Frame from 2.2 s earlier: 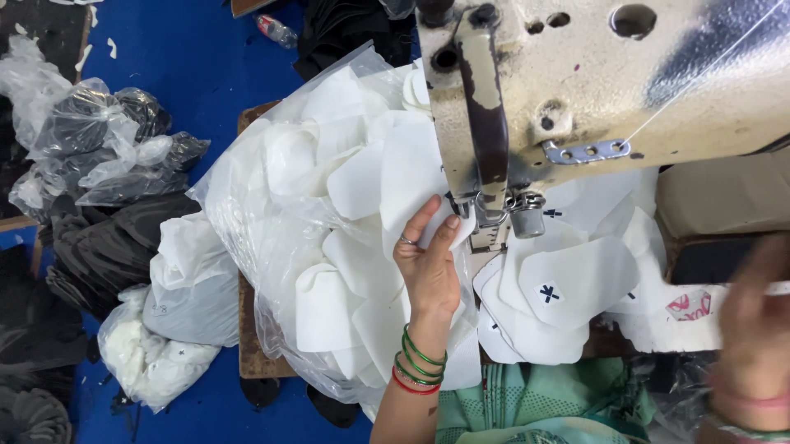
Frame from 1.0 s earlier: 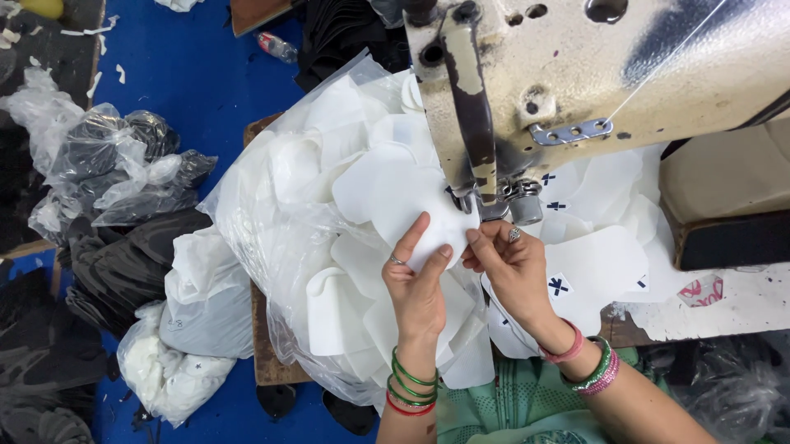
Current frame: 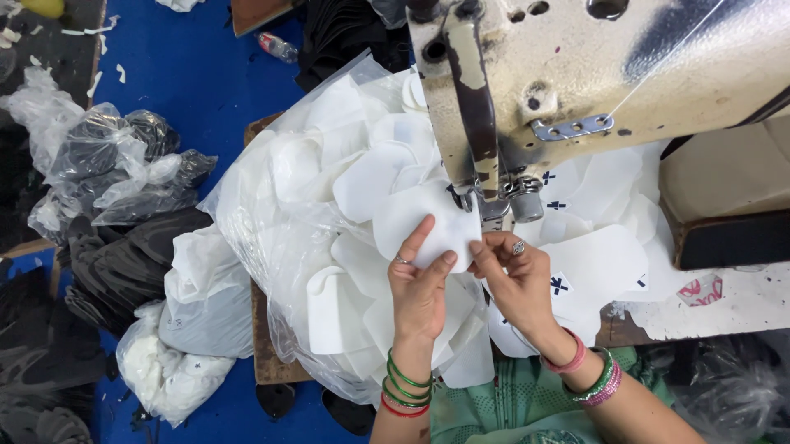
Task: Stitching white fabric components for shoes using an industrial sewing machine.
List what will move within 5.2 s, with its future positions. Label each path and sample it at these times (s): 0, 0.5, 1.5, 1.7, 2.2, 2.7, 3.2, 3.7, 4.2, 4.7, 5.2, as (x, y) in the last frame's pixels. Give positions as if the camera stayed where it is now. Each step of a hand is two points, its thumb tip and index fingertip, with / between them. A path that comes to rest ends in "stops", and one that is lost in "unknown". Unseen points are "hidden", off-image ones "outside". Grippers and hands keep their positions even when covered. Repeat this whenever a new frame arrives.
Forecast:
white fabric shoe piece: (426, 224) (416, 211) (423, 228) (403, 223) (443, 248) (438, 234) (414, 221) (429, 214) stops
white fabric piece with blue logo: (595, 269) (595, 269) (595, 269) (595, 269) (595, 269) (595, 269) (595, 269) (545, 296) (582, 272) (539, 277) hidden
plain white fabric shoe piece: hidden hidden hidden hidden hidden hidden hidden hidden hidden (559, 287) (545, 318)
left hand: (453, 258)/(434, 222) (452, 232)/(428, 202) (461, 250)/(443, 219) (412, 259)/(392, 234) (460, 286)/(450, 248) (462, 266)/(444, 227) (399, 252)/(389, 240) (370, 303)/(373, 288) (373, 282)/(371, 270) (535, 347)/(545, 334) (541, 362)/(520, 312)

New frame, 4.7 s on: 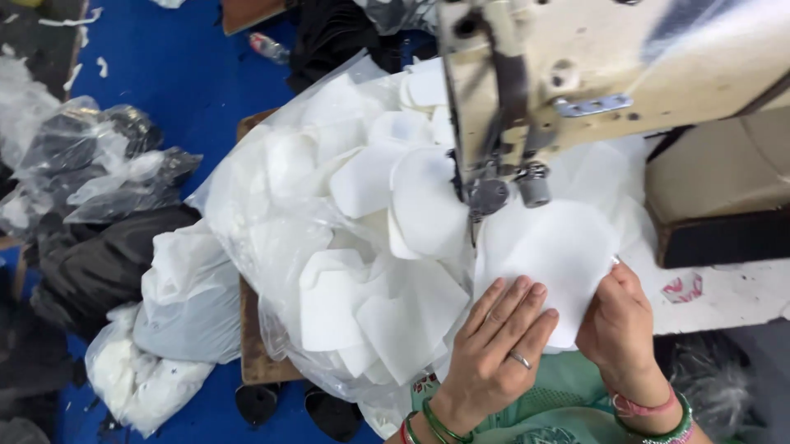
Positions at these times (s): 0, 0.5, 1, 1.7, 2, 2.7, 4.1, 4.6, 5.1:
plain white fabric shoe piece: (555, 269) (544, 297) (523, 331) (482, 297) (476, 292) (438, 238) (423, 180) (420, 190) (421, 204)
left hand: (535, 324)/(545, 312) (543, 335)/(522, 286) (517, 306)/(511, 284) (484, 292)/(466, 269) (483, 287)/(466, 266) (438, 223)/(430, 215) (457, 217)/(438, 190) (417, 208)/(400, 191) (429, 230)/(411, 200)
right hand: (591, 260)/(574, 241) (581, 277)/(568, 253) (559, 308)/(555, 287) (548, 315)/(541, 289) (545, 316)/(541, 287) (498, 256)/(486, 242) unknown

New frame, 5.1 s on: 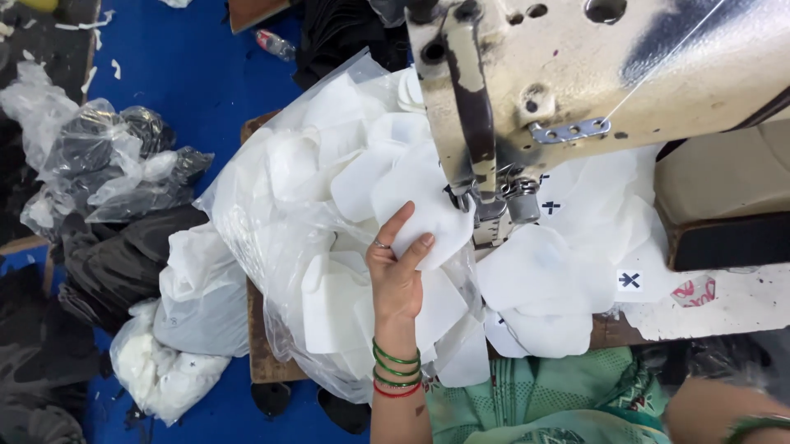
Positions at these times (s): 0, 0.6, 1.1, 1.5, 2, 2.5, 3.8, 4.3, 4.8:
plain white fabric shoe piece: (422, 212) (418, 213) (424, 216) (423, 224) (416, 205) (417, 217) (429, 244) (439, 227) (403, 235)
left hand: (430, 239)/(412, 208) (438, 247)/(419, 214) (438, 242)/(418, 213) (450, 258)/(432, 220) (451, 231)/(426, 198) (445, 242)/(428, 206) (440, 289)/(422, 250) (459, 264)/(433, 223) (351, 257)/(352, 250)

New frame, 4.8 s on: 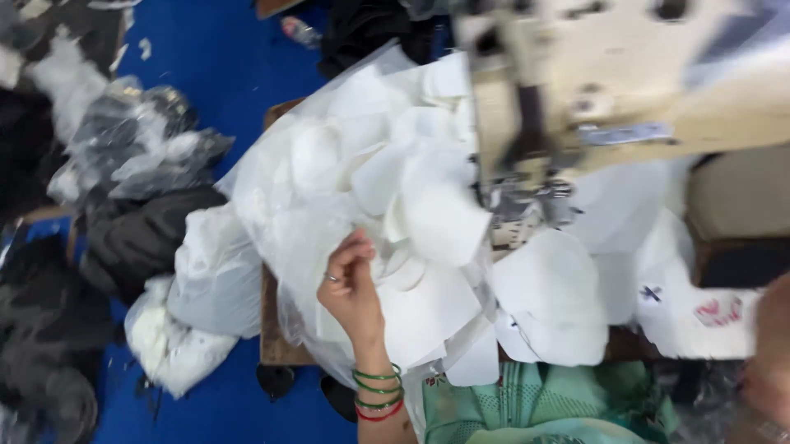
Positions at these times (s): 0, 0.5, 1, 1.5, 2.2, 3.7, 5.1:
white fabric piece with blue logo: hidden (534, 285) (555, 289) (614, 277) (583, 295) (421, 293) (435, 274)
clear plastic bag of white pieces: (321, 197) (321, 197) (321, 223) (340, 213) (317, 236) (337, 228) (321, 216)
bunch of plain white fabric pieces: hidden hidden hidden hidden hidden (371, 331) (307, 275)
left hand: (368, 251)/(370, 244) (348, 255)/(352, 249) (322, 253)/(302, 240) (358, 239)/(354, 232) (341, 290)/(331, 273) (369, 284)/(374, 258) (314, 290)/(307, 256)
right hand: (752, 305)/(758, 289) (539, 273)/(539, 245) (568, 281)/(568, 263) (630, 287)/(648, 257) (601, 289)/(625, 260) (428, 276)/(419, 214) (433, 236)/(409, 219)

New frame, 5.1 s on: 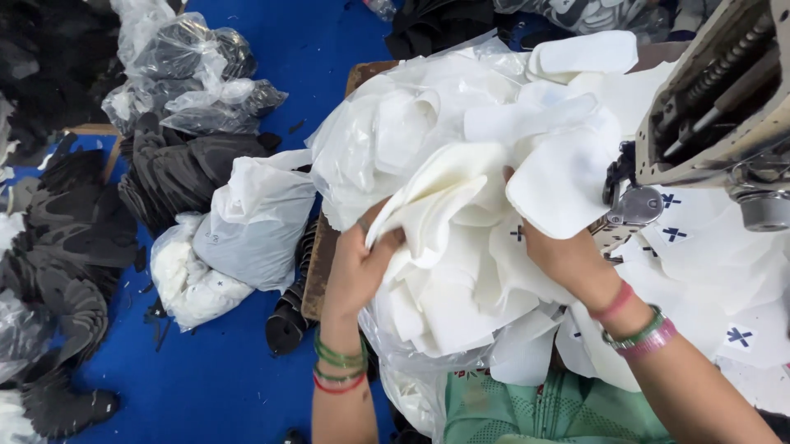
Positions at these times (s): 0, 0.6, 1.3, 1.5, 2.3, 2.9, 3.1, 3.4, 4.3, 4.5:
white fabric piece with blue logo: (525, 253) (637, 338) (611, 343) (621, 344) (706, 295) (537, 329) (583, 325) (788, 325) hidden hidden
plain white fabric shoe piece: hidden (447, 251) (444, 237) (463, 242) (596, 266) (365, 309) (450, 327) (575, 323) (622, 363) (662, 319)
bunch of plain white fabric pieces: (438, 210) (519, 250) stops
left hand: (403, 236)/(404, 200) (465, 287)/(460, 277) (456, 283)/(460, 267) (436, 253)/(438, 241) (587, 249)/(580, 233) (343, 278)/(330, 224) (433, 278)/(394, 237) (564, 283)/(544, 233) (629, 330)/(611, 273) (609, 350)/(634, 264)
right hand: (529, 214)/(512, 190) (649, 332)/(665, 285) (616, 338)/(613, 302) (629, 338)/(630, 305) (744, 312)/(735, 289) (546, 310)/(530, 295) (609, 310)/(593, 280) outside (669, 343)/(662, 315) (693, 319)/(696, 296)

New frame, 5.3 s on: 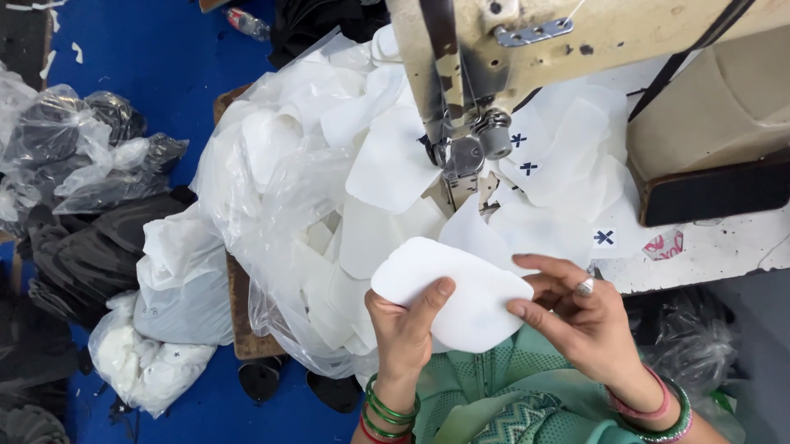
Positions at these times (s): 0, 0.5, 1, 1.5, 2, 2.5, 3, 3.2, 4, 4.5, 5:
plain white fabric shoe piece: (451, 294) (445, 274) (405, 205) (391, 186) (388, 147) (382, 147) (383, 180) (384, 182) (388, 173) (388, 191) (389, 182)
left hand: (447, 282)/(440, 266) (447, 262)/(438, 251) (397, 179)/(393, 175) (455, 239)/(421, 202) (424, 185)/(409, 166) (424, 185)/(407, 164) (403, 213)/(385, 181) (411, 216)/(393, 185) (417, 203)/(396, 176) (409, 218)/(389, 185) (416, 205)/(396, 176)
right hand: (517, 308)/(517, 274) (507, 303)/(498, 279) (453, 218)/(448, 199) (443, 205)/(441, 184) (646, 164)/(640, 141) (625, 175)/(636, 157) (449, 210)/(444, 203) (443, 198)/(436, 205) (439, 196)/(437, 205) (440, 206)/(436, 211) (440, 194)/(435, 207)

